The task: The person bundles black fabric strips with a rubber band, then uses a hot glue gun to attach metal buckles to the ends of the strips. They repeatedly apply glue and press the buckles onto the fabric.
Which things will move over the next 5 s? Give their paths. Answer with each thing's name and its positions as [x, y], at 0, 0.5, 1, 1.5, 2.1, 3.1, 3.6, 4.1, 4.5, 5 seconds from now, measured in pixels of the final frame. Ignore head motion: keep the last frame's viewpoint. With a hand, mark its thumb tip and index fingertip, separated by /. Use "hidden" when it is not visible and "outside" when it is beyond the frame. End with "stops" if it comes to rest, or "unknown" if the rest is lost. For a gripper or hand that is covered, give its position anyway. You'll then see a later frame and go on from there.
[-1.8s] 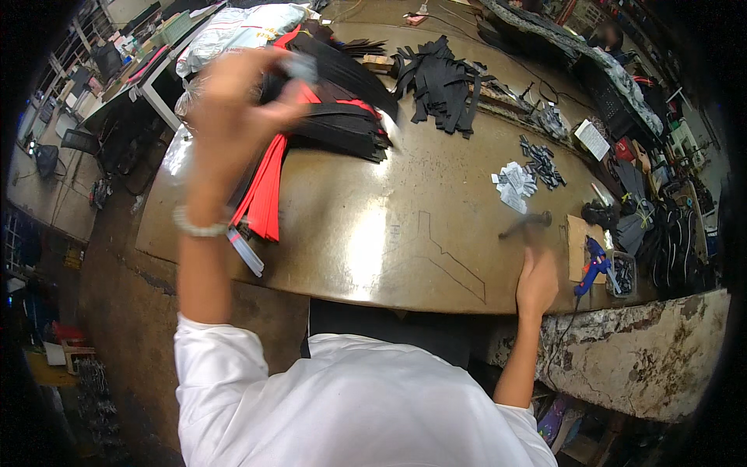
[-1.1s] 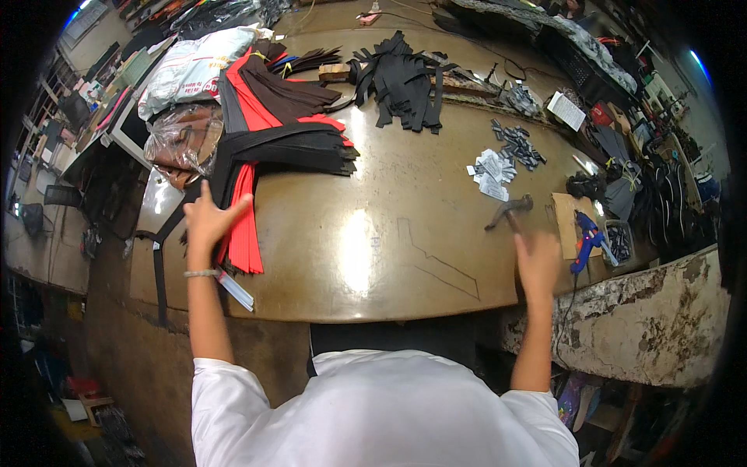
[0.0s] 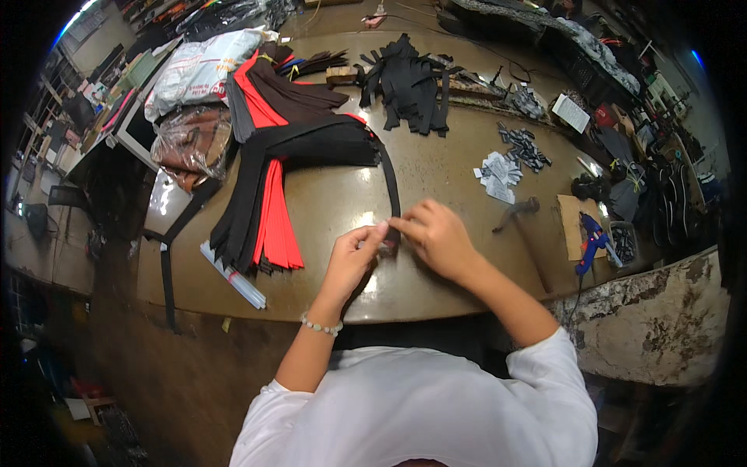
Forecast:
blue hot glue gun: [593, 239] [593, 239] [593, 239] [595, 234] [487, 222] [584, 197] [585, 233] stops
narrow black fabric strip: [393, 204] [417, 233] [390, 227] [390, 214] [390, 223] [389, 225] [390, 229] [390, 232] [389, 215] [390, 213]
wide black V-shaped strap: hidden hidden hidden hidden hidden hidden [261, 140] [266, 153] [393, 232] [396, 233]
left hand: [383, 228]/[392, 232] [407, 306]/[400, 304] [390, 308]/[389, 278] [391, 311]/[391, 284] [394, 322]/[393, 304] stops
right hand: [408, 231]/[393, 217] [413, 237]/[405, 237] [388, 155]/[391, 146] [591, 239]/[608, 254] [494, 230]/[505, 205] [564, 204]/[578, 197] [338, 160]/[328, 144] [286, 153]/[275, 140] [398, 232]/[402, 218] [401, 237]/[401, 226]

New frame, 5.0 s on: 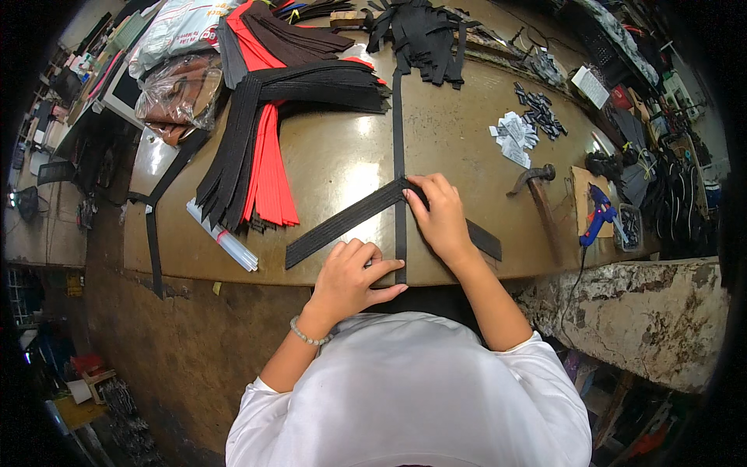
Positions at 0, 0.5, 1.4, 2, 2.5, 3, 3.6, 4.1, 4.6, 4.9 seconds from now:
blue hot glue gun: [600, 211] [600, 211] [450, 165] [452, 216] [604, 223] stops
narrow black fabric strip: [399, 166] [402, 173] [402, 173] [402, 173] [402, 173] [402, 173] [402, 173] [402, 173] [405, 181] [403, 169]
wide black V-shaped strap: [403, 188] [399, 189] [400, 189] [399, 191] [398, 192] [401, 201] [406, 201] stops
small dark label: hidden hidden hidden hidden hidden [533, 126] [411, 217] [398, 206] stops
left hand: [404, 288]/[396, 266] [382, 206]/[394, 190] [385, 204]/[385, 190] [385, 204]/[385, 189] [382, 205]/[381, 190] [386, 217]/[386, 200] [402, 226]/[397, 220] [392, 207]/[379, 202] [395, 209]/[388, 199] [394, 209]/[390, 201]
right hand: [408, 193]/[408, 181] [454, 207]/[450, 191] [438, 180]/[459, 165] [446, 231]/[462, 200] [595, 225]/[599, 239] [527, 130]/[532, 132] [418, 224]/[416, 217] [434, 214]/[433, 206] [411, 267]/[400, 251] [407, 201]/[406, 196]

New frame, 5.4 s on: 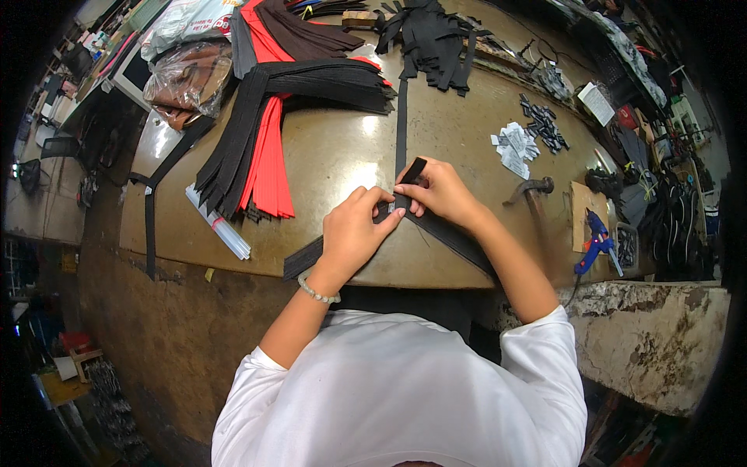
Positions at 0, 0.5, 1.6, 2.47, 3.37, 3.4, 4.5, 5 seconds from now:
claw hammer: [538, 215] [538, 215] [431, 213] [536, 214] stops
blue hot glue gun: [598, 239] [598, 239] [598, 239] [598, 239] [598, 239] [598, 239] [600, 235] [471, 192]
narrow black fabric strip: [402, 169] [400, 174] [398, 166] [428, 149] [410, 203] [409, 204] [447, 198] [447, 198]
wide black V-shaped strap: [402, 204] [401, 205] [395, 206] [395, 175] [405, 207] [405, 207] [405, 209] [412, 203]
left hand: [397, 212]/[389, 199] [388, 212]/[391, 197] [364, 204]/[371, 179] [379, 196]/[384, 198] [392, 203]/[389, 194] [391, 204]/[388, 193] [381, 215]/[378, 207] [392, 223]/[397, 214]
right hand: [398, 186]/[405, 184] [425, 238]/[407, 211] [425, 228]/[440, 233] [442, 196]/[415, 186] [413, 211]/[401, 186] [411, 209]/[400, 184] [598, 225]/[605, 234] [457, 201]/[475, 190]

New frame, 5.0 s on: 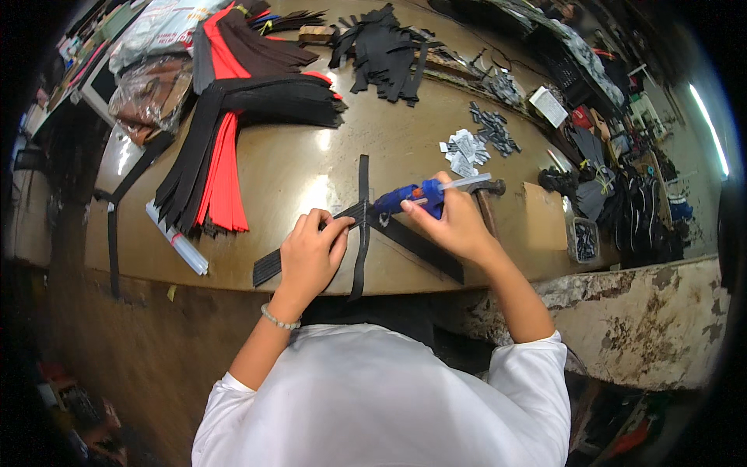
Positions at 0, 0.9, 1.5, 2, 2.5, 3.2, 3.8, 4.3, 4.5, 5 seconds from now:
blue hot glue gun: [418, 197] [472, 203] [554, 226] stops
narrow black fabric strip: [364, 218] [364, 218] [364, 218] [364, 218] [364, 218] [364, 218] [364, 218] [378, 232] [375, 231] [384, 202]
small white label: hidden hidden [360, 231] [377, 235] [380, 233] [374, 227] [366, 213] [365, 214] [364, 211] [368, 217]
left hand: [344, 233]/[349, 224] [343, 231]/[342, 207] [368, 252]/[356, 191] [368, 231]/[373, 220] [364, 227]/[372, 217] [366, 226]/[361, 232] [359, 207]/[337, 204] [352, 239]/[354, 226] [352, 223]/[351, 213] [363, 221]/[347, 216]
right hand: [406, 207]/[425, 196] [475, 216]/[476, 215] [358, 244]/[353, 232] [392, 227]/[378, 236] [392, 228]/[377, 235] [381, 227]/[377, 233] [369, 216]/[380, 221] [367, 215]/[380, 219] [368, 216]/[379, 220] [373, 189]/[362, 184]

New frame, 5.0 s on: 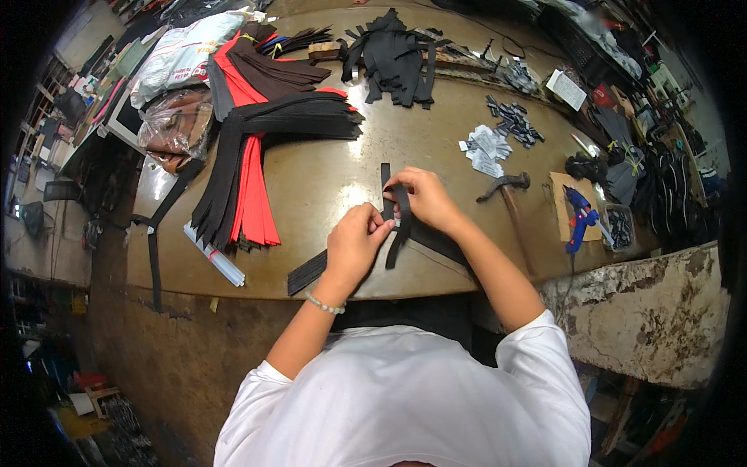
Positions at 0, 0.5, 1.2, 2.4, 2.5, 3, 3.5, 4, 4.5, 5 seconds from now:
claw hammer: [514, 212] [514, 212] [402, 238] [526, 210] stops
narrow black fabric strip: [402, 208] [381, 178] [381, 178] [142, 233] stops
wide black V-shaped strap: [394, 222] [383, 235] [375, 231] [159, 239] [158, 237] stops
small white label: [394, 223] [390, 234] hidden [159, 234] stops
narrow black fabric strip: hidden hidden hidden hidden hidden [375, 88] [384, 137] [385, 196] [366, 196] [372, 195]
left hand: [390, 227]/[374, 224] [372, 236]/[379, 219] [345, 225]/[352, 206] [153, 250]/[150, 252] [151, 248]/[147, 250] [286, 266]/[285, 258] [317, 253]/[322, 246] [381, 269]/[383, 274] [373, 283]/[368, 261] [371, 282]/[371, 262]
right hand: [399, 195]/[387, 191] [481, 184]/[498, 168] [406, 252]/[424, 261] [519, 200]/[531, 195] [480, 167]/[487, 161] [372, 75]/[371, 63] [389, 180]/[374, 166] [390, 251]/[378, 254] [373, 133]/[377, 133] [366, 149]/[374, 137]

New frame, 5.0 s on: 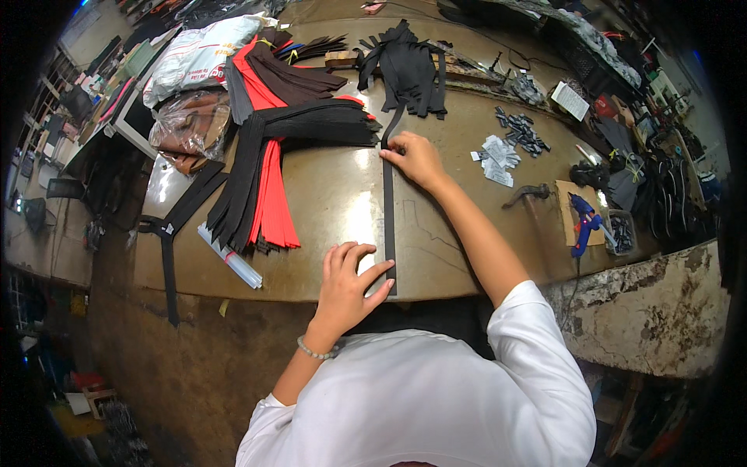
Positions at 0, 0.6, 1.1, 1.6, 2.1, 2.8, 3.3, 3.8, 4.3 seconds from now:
blue hot glue gun: [586, 221] [587, 218] [435, 207] [424, 200] [580, 216] stops
wide black V-shaped strap: hidden hidden hidden hidden [263, 119] [259, 125] [390, 213] stops
left hand: [388, 285]/[388, 265] [393, 302]/[390, 279] [395, 302]/[390, 279] [395, 302]/[390, 278] [397, 303]/[392, 280] [396, 302]/[392, 279] [394, 303]/[391, 279] [397, 304]/[391, 279] [374, 235]/[379, 222]
right hand: [382, 156]/[389, 145] [582, 213]/[596, 215] [431, 219]/[442, 210] [424, 209]/[434, 188] [562, 222]/[574, 233] [266, 128]/[260, 114] [395, 213]/[398, 202] [395, 220]/[395, 209] [578, 221]/[596, 237]

